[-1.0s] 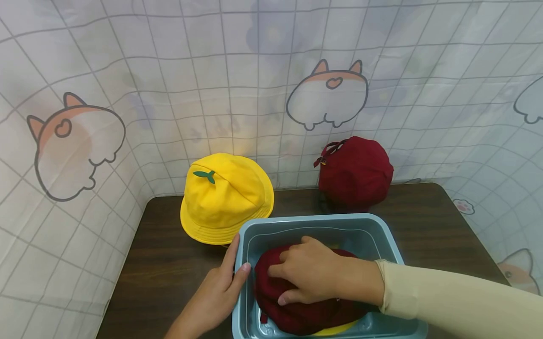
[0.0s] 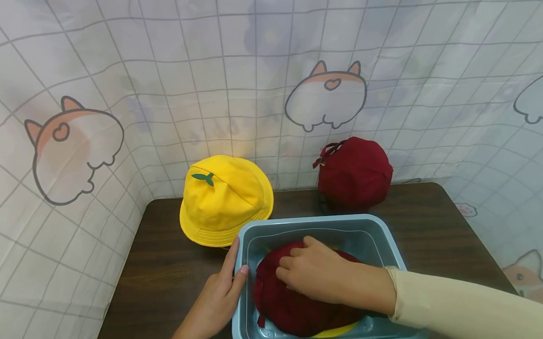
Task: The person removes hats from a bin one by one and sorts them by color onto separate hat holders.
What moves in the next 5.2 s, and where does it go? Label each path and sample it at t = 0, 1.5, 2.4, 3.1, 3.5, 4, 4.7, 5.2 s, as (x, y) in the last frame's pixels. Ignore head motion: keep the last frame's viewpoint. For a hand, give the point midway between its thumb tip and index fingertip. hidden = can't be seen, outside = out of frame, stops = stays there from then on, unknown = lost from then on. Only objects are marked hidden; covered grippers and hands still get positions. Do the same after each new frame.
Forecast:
dark red baseball cap: (302, 298) (315, 273) (359, 198) (382, 142) (382, 138) (366, 154) (361, 170) (359, 173)
right hand: (285, 280) (336, 244) (401, 164) (424, 106) (412, 104) (385, 122) (375, 145) (375, 155)

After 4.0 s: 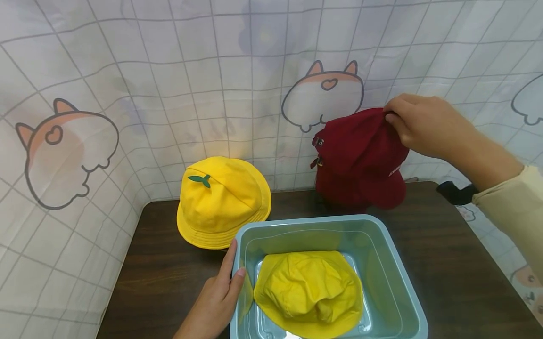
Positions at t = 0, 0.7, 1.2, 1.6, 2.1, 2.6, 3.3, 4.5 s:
dark red baseball cap: (363, 153) (358, 169) (357, 172) stops
left hand: (243, 250) (243, 250) (243, 250) (244, 249) (243, 244) (263, 205) (306, 157) (314, 166)
right hand: (382, 121) (372, 144) (372, 154) (368, 160) (370, 155) (388, 142) (424, 174) (386, 205)

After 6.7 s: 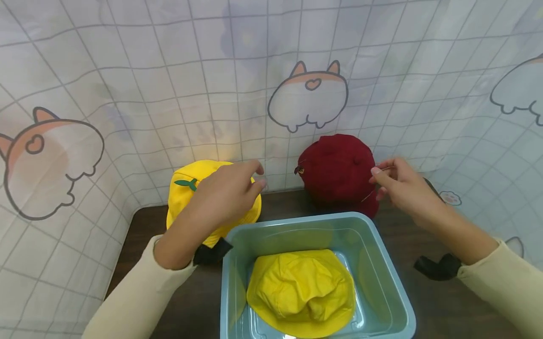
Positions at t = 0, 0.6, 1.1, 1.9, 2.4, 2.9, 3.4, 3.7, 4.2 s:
plain yellow bucket hat: (300, 292) (300, 292) (300, 292) (298, 292) (299, 295) (303, 296) (304, 273) (293, 249) (249, 184)
left hand: (265, 182) (234, 246) (231, 246) (234, 253) stops
right hand: (368, 171) (296, 238) (284, 285) (301, 288) (299, 281) (296, 275) (301, 240) (296, 210) (253, 142)

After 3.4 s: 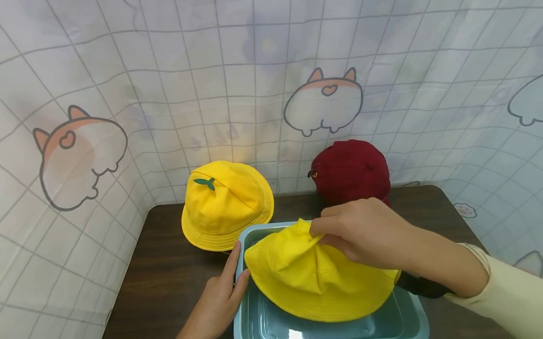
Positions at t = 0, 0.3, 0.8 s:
plain yellow bucket hat: (320, 272) (311, 247) (271, 183)
right hand: (317, 240) (314, 210) (275, 143)

